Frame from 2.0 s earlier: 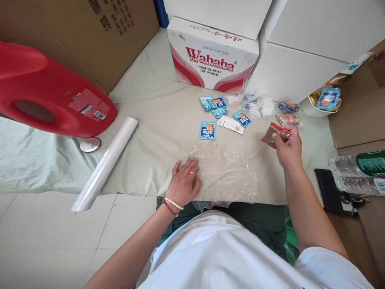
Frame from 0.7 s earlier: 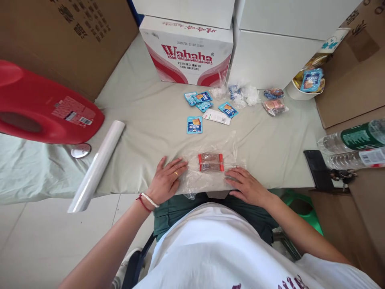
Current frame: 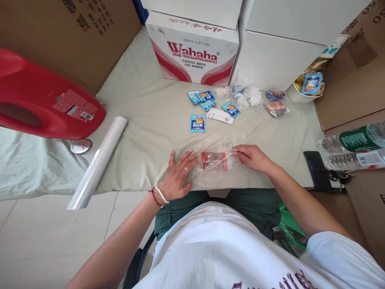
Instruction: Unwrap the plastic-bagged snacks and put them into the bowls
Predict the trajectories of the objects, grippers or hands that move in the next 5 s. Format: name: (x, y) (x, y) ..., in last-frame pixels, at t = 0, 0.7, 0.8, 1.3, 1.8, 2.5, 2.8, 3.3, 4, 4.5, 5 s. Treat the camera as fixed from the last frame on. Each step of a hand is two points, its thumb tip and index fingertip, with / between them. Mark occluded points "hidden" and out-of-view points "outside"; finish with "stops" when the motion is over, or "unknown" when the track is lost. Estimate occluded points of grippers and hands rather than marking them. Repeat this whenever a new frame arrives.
red snack packets: (214, 161) (214, 161) (214, 161) (200, 158) (211, 153) (199, 153) (208, 150) (269, 125) stops
clear plastic wrap sheet: (215, 164) (211, 154) (211, 154) (202, 157) (218, 156) (198, 154) (209, 149) (269, 124) stops
clear plastic wrap sheet: (224, 92) (224, 92) (224, 92) (224, 92) (224, 92) (224, 92) (224, 92) (224, 92) (215, 92) (227, 148) (219, 160)
left hand: (190, 182)/(201, 165) (182, 153)/(179, 146) (186, 153)/(179, 142) (185, 153)/(186, 150) (213, 167)/(220, 160) (206, 181)/(212, 170) (182, 171)/(186, 165) (182, 171)/(187, 165) (180, 173)/(184, 167) (216, 151)/(210, 150) (207, 144)/(205, 152)
right hand: (235, 153)/(229, 156) (222, 139)/(223, 131) (212, 140)/(214, 130) (208, 166)/(198, 163) (221, 168)/(213, 163) (196, 154)/(200, 150) (205, 155)/(205, 147) (275, 114)/(276, 116) (226, 96)/(221, 98) (231, 161)/(222, 161) (234, 173)/(231, 165)

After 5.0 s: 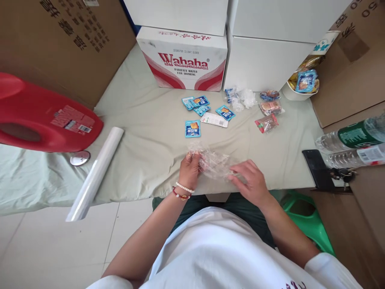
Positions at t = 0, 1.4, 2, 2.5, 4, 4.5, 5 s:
crumpled plastic wrap wad: (245, 98) (245, 98) (243, 96) (250, 87) (246, 96) stops
dark blue cookie packet: (230, 95) (230, 95) (230, 95) (230, 95) (212, 104) (211, 118) (229, 120)
white snack packet: (214, 120) (214, 120) (214, 120) (214, 120) (214, 120) (205, 118) (219, 118)
left hand: (201, 149)/(200, 157) (192, 162)/(200, 159) (194, 165)/(196, 155) (193, 164)/(196, 155) (193, 164)/(197, 155) (194, 165)/(196, 156) (195, 176)/(196, 162)
right hand: (228, 177)/(226, 169) (241, 155)/(241, 161) (235, 112)/(235, 94) (248, 89)/(254, 90) (212, 112)/(216, 99) (214, 126)/(215, 117) (226, 132)/(224, 116)

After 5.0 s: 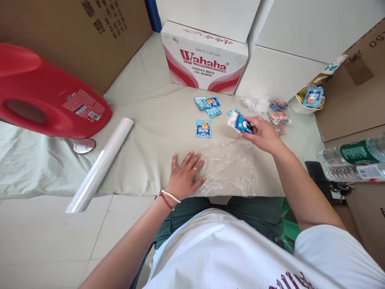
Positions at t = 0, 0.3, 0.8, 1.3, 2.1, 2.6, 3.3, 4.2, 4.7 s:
clear plastic wrap sheet: (226, 167) (226, 167) (226, 167) (226, 167) (222, 163) (217, 156) (216, 155) (233, 156) (212, 155)
dark blue cookie packet: (244, 124) (264, 127) (237, 150) (221, 162) (224, 161) (224, 161) (224, 161) (227, 158) hidden
white snack packet: (235, 121) (256, 118) (228, 145) (213, 162) (222, 161) (222, 161) (222, 161) (224, 157) (212, 154)
left hand: (203, 176)/(205, 162) (202, 178)/(203, 160) (204, 181)/(202, 161) (202, 179)/(199, 158) (199, 172)/(199, 174) (192, 162)/(193, 155) (198, 149)/(195, 147) (223, 171)/(227, 157) (221, 175)/(222, 169)
right hand: (239, 135)/(238, 120) (261, 136)/(265, 117) (234, 158)/(231, 151) (229, 166)/(219, 156) (249, 173)/(241, 171) (234, 139)/(223, 134) (210, 144)/(209, 146) (243, 158)/(247, 150) (220, 153)/(217, 156)

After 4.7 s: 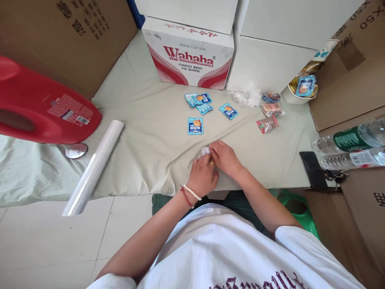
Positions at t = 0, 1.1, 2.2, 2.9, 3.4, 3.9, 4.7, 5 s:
clear plastic wrap sheet: (206, 153) (252, 117) stops
white snack packet: (205, 152) (252, 118) (255, 116) stops
clear plastic wrap sheet: hidden hidden (244, 145) (236, 146) (221, 149) (280, 124) (237, 147) (233, 154)
left hand: (214, 171)/(216, 166) (170, 173)/(174, 168) (205, 154)/(207, 162) (223, 152)/(216, 149) (195, 148)/(189, 146) (207, 149)/(208, 153) (218, 156)/(215, 146) (220, 164)/(216, 145)
right hand: (212, 150)/(209, 153) (258, 112)/(258, 113) (248, 146)/(247, 152) (250, 140)/(247, 146) (245, 148)/(243, 154) (247, 137)/(241, 132) (235, 172)/(228, 171) (251, 142)/(255, 134)

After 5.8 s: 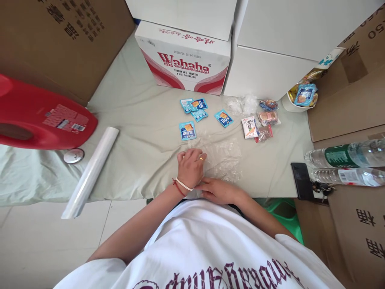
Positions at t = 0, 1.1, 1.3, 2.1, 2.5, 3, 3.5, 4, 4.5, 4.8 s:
light blue snack packet: (224, 119) (221, 114) (203, 103) (198, 97) (195, 94) (218, 124) (233, 138) (212, 168) (214, 172) (212, 166)
bunch of light blue snack packets: (194, 105) (194, 105) (194, 105) (195, 102) (195, 100) (217, 126) (229, 139) (210, 170) (208, 177) (206, 169)
left hand: (199, 161)/(206, 155) (192, 171)/(199, 165) (193, 171)/(199, 165) (193, 170)/(198, 165) (196, 172)/(198, 165) (196, 172)/(199, 164) (195, 172)/(198, 159) (195, 173)/(198, 158) (188, 174)/(193, 165) (186, 176)/(192, 166)
right hand: (203, 195)/(192, 192) (222, 117)/(227, 118) (209, 107)/(211, 107) unknown

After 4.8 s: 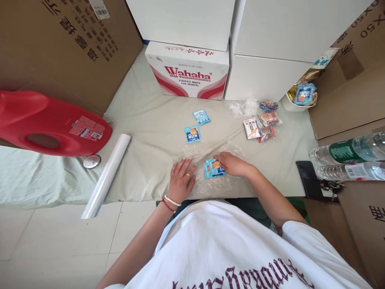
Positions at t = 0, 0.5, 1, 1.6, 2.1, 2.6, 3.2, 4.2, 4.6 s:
clear plastic wrap sheet: (218, 171) (218, 171) (219, 168) (211, 163) (218, 166) (218, 166) (210, 160) (212, 162) (212, 163)
light blue snack packet: (217, 166) (217, 164) (219, 164) (217, 159) (216, 160) (207, 129) (210, 133) stops
left hand: (193, 176)/(198, 167) (186, 180)/(195, 167) (198, 177)/(198, 175) (189, 173)/(193, 172) (197, 172)/(199, 175) (194, 170)/(196, 172) (188, 166)/(187, 165) (201, 169)/(200, 166) (199, 169)/(200, 168)
right hand: (221, 164)/(214, 160) (227, 183)/(222, 168) (236, 177)/(229, 176) (224, 158)/(220, 161) (224, 161)/(220, 157) (216, 135)/(215, 129) (225, 156)/(220, 156) (219, 162)/(219, 160) (218, 158)/(219, 162)

